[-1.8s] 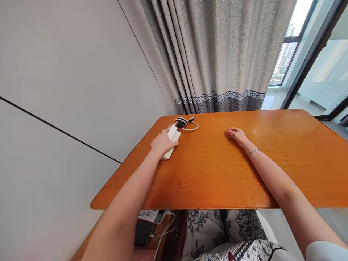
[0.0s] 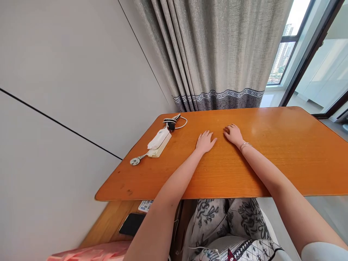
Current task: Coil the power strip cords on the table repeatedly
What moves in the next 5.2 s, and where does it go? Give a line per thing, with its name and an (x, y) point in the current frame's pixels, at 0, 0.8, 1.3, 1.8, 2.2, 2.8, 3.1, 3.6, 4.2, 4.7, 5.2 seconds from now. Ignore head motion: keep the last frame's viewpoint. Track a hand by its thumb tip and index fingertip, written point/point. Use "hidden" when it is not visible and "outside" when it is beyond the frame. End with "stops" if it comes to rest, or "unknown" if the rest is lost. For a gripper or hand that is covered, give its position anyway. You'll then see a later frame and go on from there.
white power strip with white cord: (158, 139) (158, 139) (158, 139) (158, 139) (158, 139) (158, 139) (158, 139) (159, 137) (196, 146) (196, 152) (203, 150)
cream power strip with black cord: (160, 147) (160, 147) (160, 147) (160, 147) (160, 147) (160, 147) (160, 147) (163, 145) (197, 152) (197, 157) (195, 155)
left hand: (216, 138)/(212, 133) (214, 138)/(212, 133) (215, 138)/(212, 133) (215, 138)/(212, 133) (215, 138)/(213, 133) (215, 138)/(212, 133) (202, 133)/(197, 126) (170, 140)/(159, 133) (198, 154)/(201, 143) (211, 139)/(217, 128) (231, 138)/(233, 127)
right hand: (224, 132)/(224, 129) (225, 131)/(224, 131) (225, 131)/(224, 131) (225, 131)/(224, 131) (225, 131)/(224, 131) (225, 131)/(224, 131) (226, 131)/(224, 132) (226, 132)/(224, 132) (225, 130)/(223, 129) (219, 142)/(218, 136) (241, 125)/(243, 120)

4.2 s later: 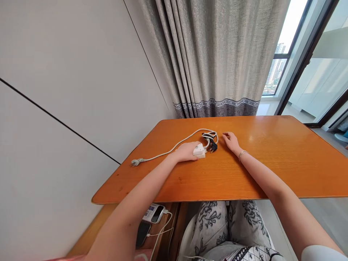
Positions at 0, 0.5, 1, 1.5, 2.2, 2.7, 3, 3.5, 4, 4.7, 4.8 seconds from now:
white power strip with white cord: (196, 150) (196, 156) (202, 154) (205, 166) (206, 165) (205, 167) (204, 165) (205, 164) (208, 162) stops
cream power strip with black cord: (197, 157) (196, 161) (194, 159) (203, 149) stops
left hand: (197, 159)/(201, 147) (210, 144)/(216, 134) (229, 143)/(231, 133) (223, 140)/(228, 142) (222, 144)/(227, 141) (222, 137)/(227, 137) (225, 140)/(226, 138) (223, 139)/(221, 129) (226, 150)/(227, 144) (228, 155)/(226, 154) (229, 155)/(225, 155)
right hand: (223, 136)/(221, 135) (217, 147)/(217, 142) (238, 131)/(240, 127) (238, 133)/(234, 130) (232, 138)/(228, 138) (225, 142)/(221, 146) (230, 137)/(226, 142) (234, 143)/(230, 141) (255, 128)/(257, 131) (277, 124)/(274, 123) (276, 124)/(272, 123)

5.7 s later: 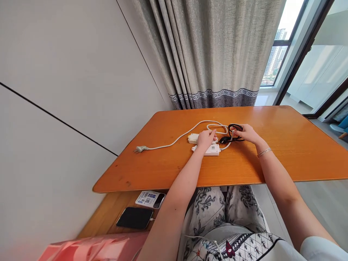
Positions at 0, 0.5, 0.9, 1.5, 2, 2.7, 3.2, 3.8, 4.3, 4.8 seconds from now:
cream power strip with black cord: (197, 138) (201, 139) (201, 139) (191, 141) (183, 143) (157, 131) (193, 137) (219, 166) (215, 160) (225, 171)
left hand: (216, 129)/(216, 137) (226, 139)/(228, 136) (225, 145)/(228, 140) (217, 132)/(217, 134) (199, 121)/(198, 125) (149, 106)/(151, 110) (185, 102)/(183, 112) (209, 133)/(213, 140) (216, 134)/(220, 140) (237, 153)/(236, 152)
right hand: (231, 132)/(229, 130) (237, 131)/(237, 128) (250, 119)/(250, 119) (285, 110)/(275, 108) (276, 113)/(274, 109) (292, 119)/(299, 124) (229, 136)/(233, 109) (234, 151)/(227, 147) (251, 173)/(245, 167) (237, 194)/(232, 188)

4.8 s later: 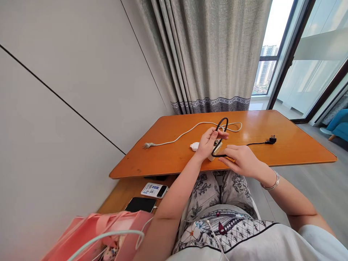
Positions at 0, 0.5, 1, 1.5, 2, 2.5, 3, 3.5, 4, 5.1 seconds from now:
cream power strip with black cord: (214, 151) (218, 157) (213, 159) (219, 167) (206, 152) (210, 159) (211, 159) (214, 164) (215, 171) (208, 155)
left hand: (218, 131)/(221, 135) (211, 130)/(217, 142) (215, 133)/(218, 140) (203, 123)/(204, 139) (179, 118)/(185, 132) (192, 121)/(198, 134) (200, 126)/(203, 139) (213, 138)/(214, 149) (203, 128)/(204, 145) (188, 121)/(196, 137)
right hand: (220, 159)/(217, 158) (221, 125)/(219, 124) (221, 126)/(219, 129) (227, 132)/(221, 126) (243, 145)/(240, 141) (236, 158)/(233, 157) (225, 171)/(227, 175) (217, 156)/(212, 156) (219, 129)/(219, 137) (224, 153)/(219, 147)

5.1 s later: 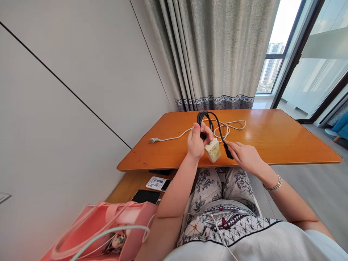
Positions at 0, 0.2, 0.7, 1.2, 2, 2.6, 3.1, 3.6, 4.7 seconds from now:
cream power strip with black cord: (213, 150) (214, 155) (220, 161) (221, 152) (222, 144) (215, 141) (217, 132) (225, 125) (227, 120)
left hand: (196, 116)/(202, 132) (208, 124)/(212, 137) (211, 119)/(215, 136) (204, 109)/(215, 116) (215, 112)/(216, 115) (199, 114)/(202, 116) (202, 117)/(205, 118) (219, 124)/(223, 128) (215, 122)/(218, 121)
right hand: (229, 149)/(224, 143) (226, 147)/(222, 149) (236, 133)/(229, 122) (223, 109)/(222, 118) (220, 112)/(219, 117) (213, 143)/(213, 133) (225, 135)/(220, 123) (228, 112)/(233, 108) (226, 118)/(226, 120)

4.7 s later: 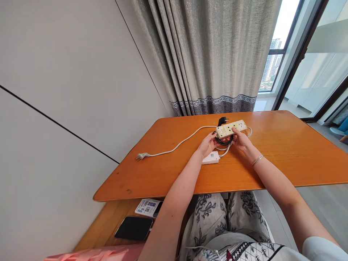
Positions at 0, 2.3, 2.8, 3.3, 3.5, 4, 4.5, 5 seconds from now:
cream power strip with black cord: (231, 129) (272, 122) stops
left hand: (217, 133)/(220, 131) (223, 142)/(223, 141) (224, 143)/(224, 142) stops
right hand: (230, 127)/(229, 129) (273, 123)/(273, 126) (258, 127)/(260, 128) (257, 127)/(260, 126) (260, 128)/(262, 126) (259, 128)/(260, 126) (259, 128)/(260, 127) (260, 129)/(263, 125)

